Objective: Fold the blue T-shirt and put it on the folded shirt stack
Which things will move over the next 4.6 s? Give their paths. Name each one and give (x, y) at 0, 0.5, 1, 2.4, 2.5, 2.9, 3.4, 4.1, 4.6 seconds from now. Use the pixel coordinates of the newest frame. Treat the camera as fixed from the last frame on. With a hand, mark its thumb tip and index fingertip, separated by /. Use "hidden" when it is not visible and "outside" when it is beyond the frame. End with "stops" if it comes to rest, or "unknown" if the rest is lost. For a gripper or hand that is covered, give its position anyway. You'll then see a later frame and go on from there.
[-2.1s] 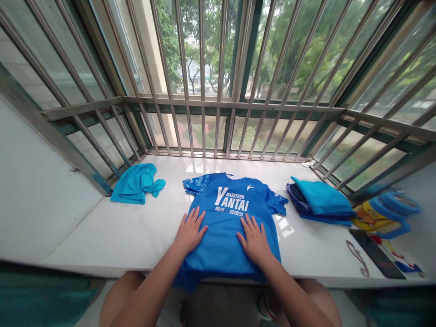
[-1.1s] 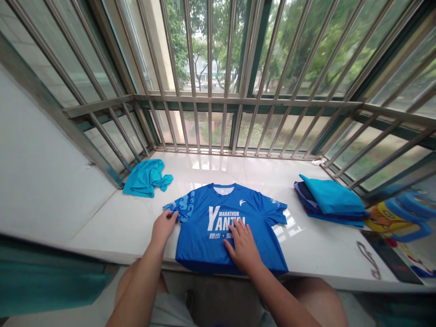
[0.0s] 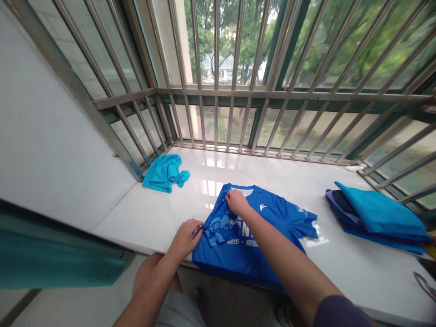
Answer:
left hand: (201, 229)/(205, 227) (197, 229)/(204, 225) (200, 227)/(206, 223) (202, 230)/(205, 225) (203, 227)/(204, 225) (269, 204)/(260, 196) (277, 195)/(277, 189) (282, 230)/(271, 224) (260, 225)/(267, 223)
right hand: (227, 196)/(228, 197) (217, 188)/(213, 185) (243, 221)/(241, 210) (277, 265)/(277, 266) (283, 254)/(281, 254) (291, 243)/(286, 238) (304, 247)/(300, 240) (292, 253)/(286, 250) (293, 258)/(289, 258)

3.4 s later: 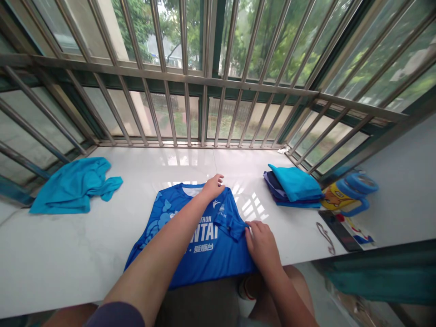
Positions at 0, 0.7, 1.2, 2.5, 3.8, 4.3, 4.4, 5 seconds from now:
blue marathon T-shirt: (198, 236) (191, 236) (189, 237) (196, 234) (196, 247) stops
left hand: (224, 186)/(224, 179) (229, 220)/(219, 216) (209, 220)/(215, 216) (161, 195)/(157, 195) (156, 222)/(157, 217) (152, 214)/(151, 212) (154, 215)/(151, 212) (161, 217)/(160, 212)
right hand: (247, 230)/(244, 223) (237, 240)/(234, 238) (238, 244)/(236, 245) (228, 193)/(229, 189) (241, 218)/(244, 221) (238, 214)/(238, 212) (239, 215)/(239, 215) (237, 216)/(234, 206)

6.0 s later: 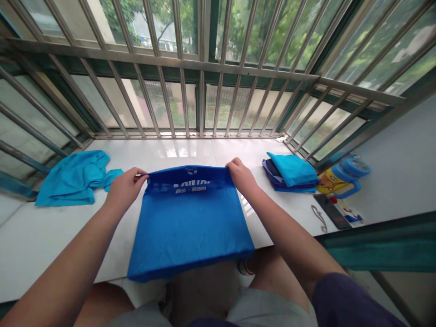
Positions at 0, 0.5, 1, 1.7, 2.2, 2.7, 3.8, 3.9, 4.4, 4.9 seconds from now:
blue marathon T-shirt: (191, 221) (196, 228) (196, 227) (194, 228) (196, 224) (196, 225) (198, 225) (199, 221) (199, 226) (198, 229)
left hand: (147, 177)/(145, 176) (147, 235)/(153, 227) (148, 223)/(148, 216) (172, 210)/(170, 198) (176, 201)/(170, 188) (176, 200)/(171, 187) (155, 190)/(154, 191) (155, 183)/(154, 184) (141, 227)/(146, 226) (144, 250)/(144, 239)
right hand: (231, 170)/(226, 169) (238, 213)/(233, 209) (237, 205)/(238, 203) (211, 205)/(214, 191) (210, 195)/(215, 182) (210, 195)/(215, 182) (229, 183)/(229, 182) (230, 179)/(230, 177) (246, 200)/(242, 200) (243, 222)/(248, 217)

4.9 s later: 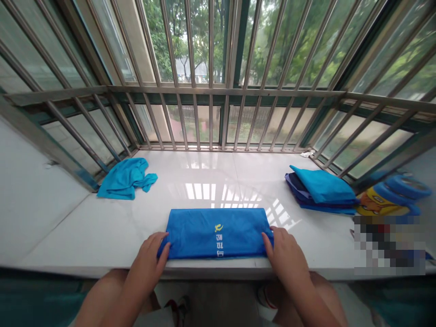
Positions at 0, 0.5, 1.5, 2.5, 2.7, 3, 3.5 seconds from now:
blue marathon T-shirt: (218, 233) (239, 237) (222, 233) (308, 190) (322, 183) stops
left hand: (169, 245)/(169, 235) (180, 256)/(182, 255) (176, 251)/(180, 242) (185, 246)/(187, 229) (185, 246)/(187, 229) (184, 242)/(186, 230) (145, 195)/(135, 191)
right hand: (264, 235)/(269, 230) (282, 219)/(287, 221) (215, 242)/(213, 238) unknown

